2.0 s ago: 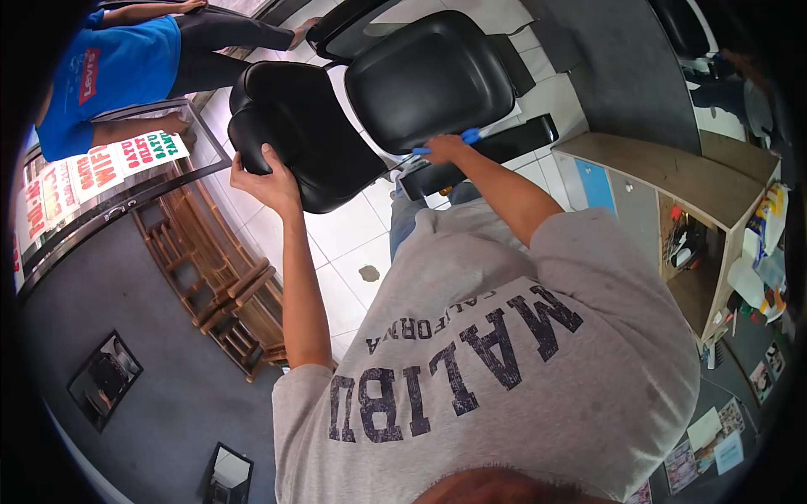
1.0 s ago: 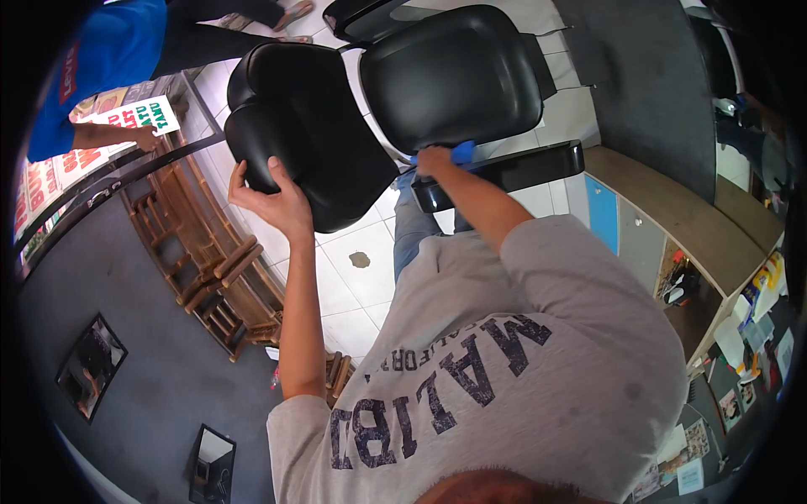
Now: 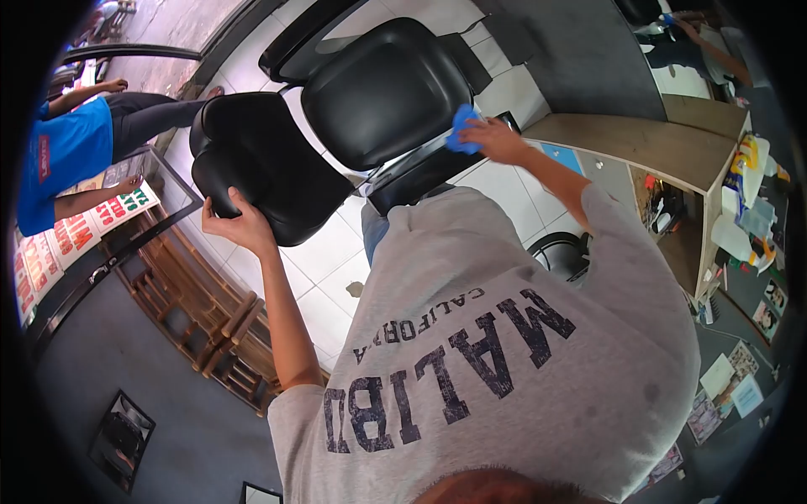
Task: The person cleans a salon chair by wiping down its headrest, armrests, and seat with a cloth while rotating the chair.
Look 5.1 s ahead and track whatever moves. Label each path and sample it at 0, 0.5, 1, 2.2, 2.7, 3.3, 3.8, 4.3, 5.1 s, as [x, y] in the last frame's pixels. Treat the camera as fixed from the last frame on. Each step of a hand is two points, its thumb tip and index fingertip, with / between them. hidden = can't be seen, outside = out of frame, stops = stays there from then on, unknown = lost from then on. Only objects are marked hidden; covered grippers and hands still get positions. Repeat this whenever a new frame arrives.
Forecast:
blue cleaning cloth: [464, 129] [512, 125] [499, 133] [500, 151] [441, 192] [405, 208] [434, 200] [392, 241] [413, 225]
black salon chair: [347, 123] [361, 118] [363, 120] [373, 123] [377, 129] [368, 161] [365, 171] [380, 159] [389, 159]
left hand: [233, 186]/[210, 200] [233, 184]/[210, 198] [236, 187]/[212, 201] [238, 189]/[215, 205] [242, 185]/[210, 200] [246, 181]/[212, 192] [248, 190]/[219, 198] [254, 201]/[236, 197] [341, 219]/[328, 210]
right hand: [483, 147]/[462, 141] [505, 137]/[513, 120] [505, 150]/[495, 134] [500, 147]/[511, 139] [454, 183]/[450, 174] [407, 204]/[408, 194] [440, 196]/[446, 188] [402, 227]/[401, 223] [422, 215]/[426, 208]

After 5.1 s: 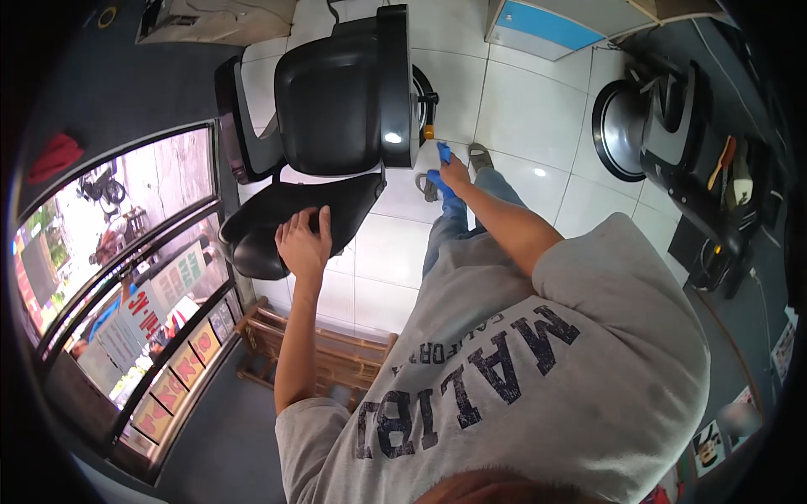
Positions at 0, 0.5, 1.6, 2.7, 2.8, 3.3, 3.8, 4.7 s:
blue cleaning cloth: [441, 176] [416, 152] [445, 171] [414, 61] [435, 71] [426, 91] [420, 93] [444, 129]
black salon chair: [322, 139] [331, 121] [330, 107] [325, 109] [323, 109] [322, 110] stops
right hand: [440, 162]/[442, 154] [424, 162]/[422, 142] [453, 161]/[454, 159] [415, 66]/[415, 61] [404, 70]/[406, 66] [412, 108]/[408, 106] [425, 97]/[420, 96] [445, 114]/[445, 114]

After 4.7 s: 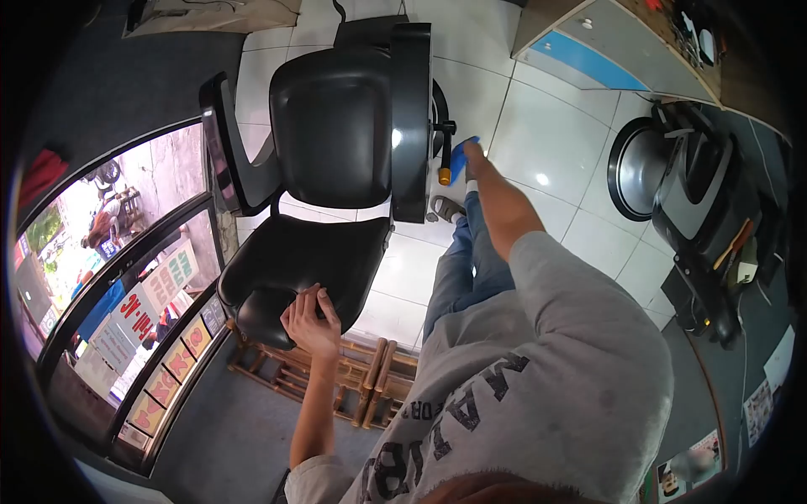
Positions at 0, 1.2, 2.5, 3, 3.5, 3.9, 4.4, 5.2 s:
blue cleaning cloth: [459, 159] [448, 160] [460, 86] [427, 172] [398, 246] [377, 293] [372, 311] [344, 303]
black salon chair: [328, 174] [322, 183] [323, 189] [325, 203] [318, 227] [312, 234] [310, 214] [300, 221]
left hand: [319, 290]/[318, 288] [321, 289]/[321, 290] [322, 292]/[322, 293] [320, 291]/[320, 296] [322, 302]/[322, 301] [320, 312]/[325, 301] [338, 350]/[334, 349] [364, 313]/[366, 309]
right hand: [462, 143]/[462, 142] [448, 171]/[453, 159] [472, 90]/[473, 66] [429, 199]/[408, 189] [404, 235]/[395, 221] [383, 283]/[376, 273] [378, 306]/[376, 293] [354, 315]/[334, 311]

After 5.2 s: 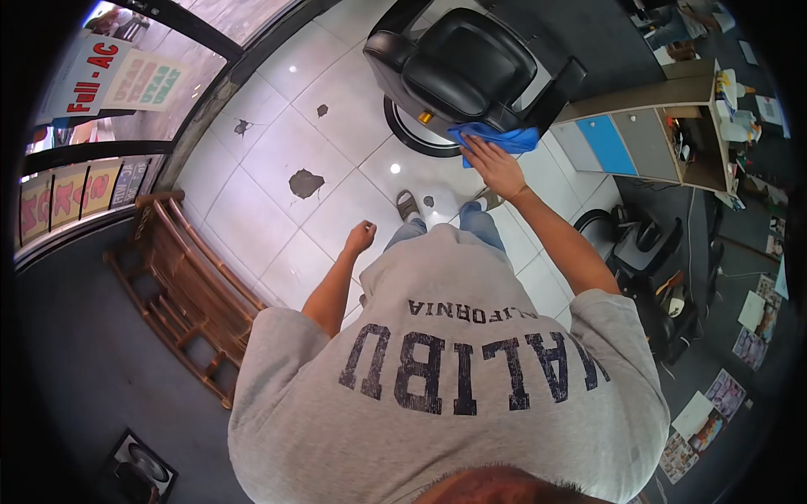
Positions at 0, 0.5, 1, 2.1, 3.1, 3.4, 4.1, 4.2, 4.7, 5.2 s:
blue cleaning cloth: [497, 140] [466, 215] [455, 190] [465, 130] [456, 133] [441, 140] [465, 145] [487, 150] [471, 147] [468, 152]
black salon chair: [462, 78] [464, 78] [464, 78] [450, 71] [476, 82] [473, 87] stops
left hand: [375, 225]/[372, 227] [358, 216]/[353, 216] [331, 243]/[328, 242] [296, 109]/[301, 101] [410, 61]/[428, 52] stops
right hand: [481, 163]/[464, 148] [473, 193]/[475, 189] [472, 180]/[478, 174] [465, 125]/[486, 138] [479, 138]/[486, 148] [465, 144]/[471, 157] [481, 152]/[492, 156] [495, 156]/[512, 160] [482, 153]/[497, 157] [478, 155]/[489, 157]

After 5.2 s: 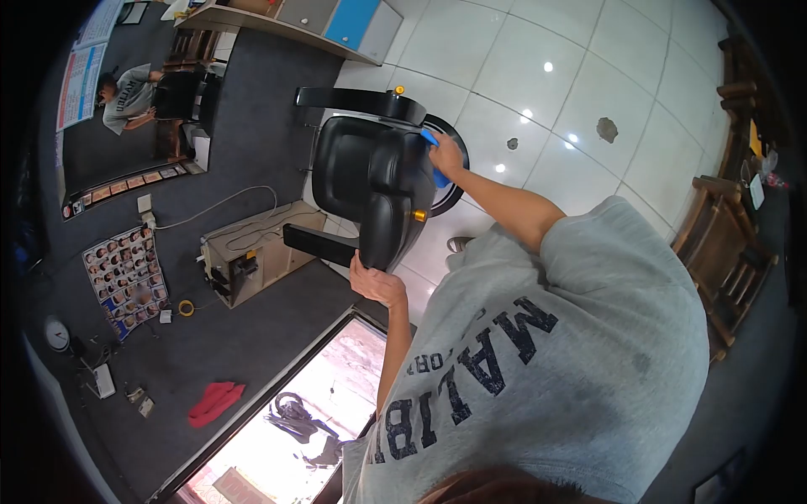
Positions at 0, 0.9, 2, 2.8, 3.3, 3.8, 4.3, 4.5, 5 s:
blue cleaning cloth: [435, 156] [397, 131] [405, 167] [416, 196] [426, 189] [418, 188] [417, 168] [414, 164] [420, 157]
right hand: [433, 146]/[430, 134] [405, 147]/[393, 133] [409, 176]/[404, 164] [416, 184]/[419, 172] [431, 201]/[424, 186] [417, 185]/[412, 169] [419, 179]/[414, 165] [417, 170]/[415, 153] [420, 149]/[419, 135]

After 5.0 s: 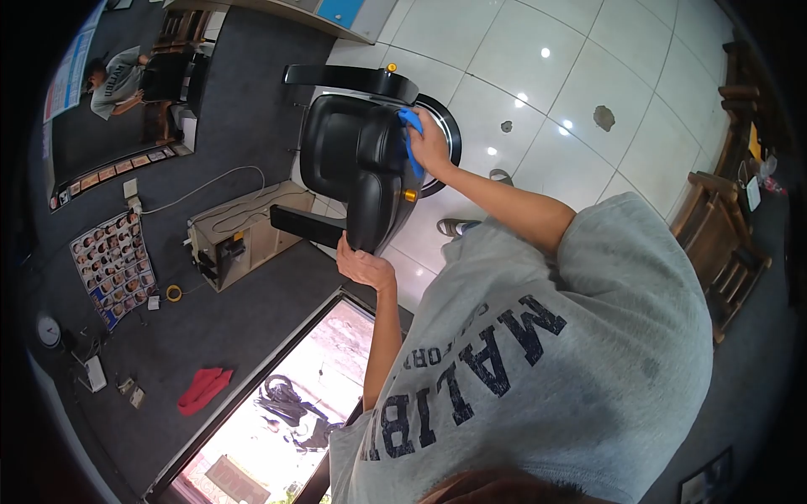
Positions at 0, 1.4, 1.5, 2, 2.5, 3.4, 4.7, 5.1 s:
blue cleaning cloth: [411, 136] [439, 151] [435, 175] [421, 136] [421, 129] [372, 142] [373, 182] [369, 242]
black salon chair: [361, 152] [358, 144] [356, 145] [355, 148] [349, 153] [338, 164] [320, 214] [321, 225]
right hand: [411, 128]/[411, 113] [436, 142]/[434, 134] [434, 156]/[434, 150] [414, 120]/[419, 109] [425, 141]/[424, 125] [367, 148]/[354, 141] [366, 192]/[350, 184] [365, 258]/[347, 251]

